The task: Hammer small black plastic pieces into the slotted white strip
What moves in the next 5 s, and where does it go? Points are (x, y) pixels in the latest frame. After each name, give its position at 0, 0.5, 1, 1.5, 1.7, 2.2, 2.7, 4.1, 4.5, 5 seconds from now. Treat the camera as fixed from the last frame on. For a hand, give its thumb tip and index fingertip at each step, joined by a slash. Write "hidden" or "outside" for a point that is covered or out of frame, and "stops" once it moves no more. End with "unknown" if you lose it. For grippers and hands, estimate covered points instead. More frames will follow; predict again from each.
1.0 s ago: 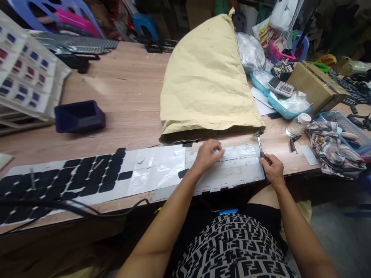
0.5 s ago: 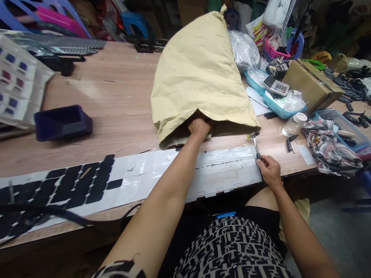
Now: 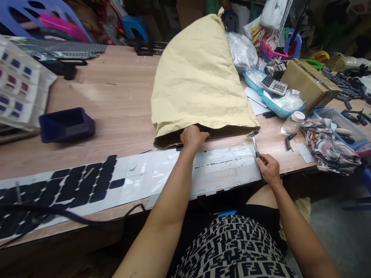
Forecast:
small hammer with dark grip: (256, 148) (250, 153) (239, 158) (256, 147) (253, 146) (254, 146) (254, 147) (241, 157) (254, 147) (254, 147)
small black plastic piece: hidden (229, 151) (226, 151) (229, 157) (229, 184) hidden hidden hidden hidden hidden
small black plastic piece: hidden hidden hidden hidden hidden hidden hidden (227, 151) (231, 179) hidden
left hand: (210, 137)/(207, 137) (228, 154)/(227, 151) (228, 154)/(227, 151) (228, 160)/(228, 156) (228, 186)/(229, 182) (214, 153)/(216, 150) (206, 131)/(200, 130) (229, 153)/(228, 151) (229, 181)/(230, 177) (216, 156)/(217, 152)
right hand: (258, 158)/(256, 158) (254, 166)/(252, 163) (246, 173)/(243, 169) (257, 157)/(256, 157) (257, 158)/(255, 157) (257, 158)/(255, 157) (256, 158)/(255, 159) (248, 169)/(246, 168) (257, 159)/(255, 157) (256, 159)/(255, 158)

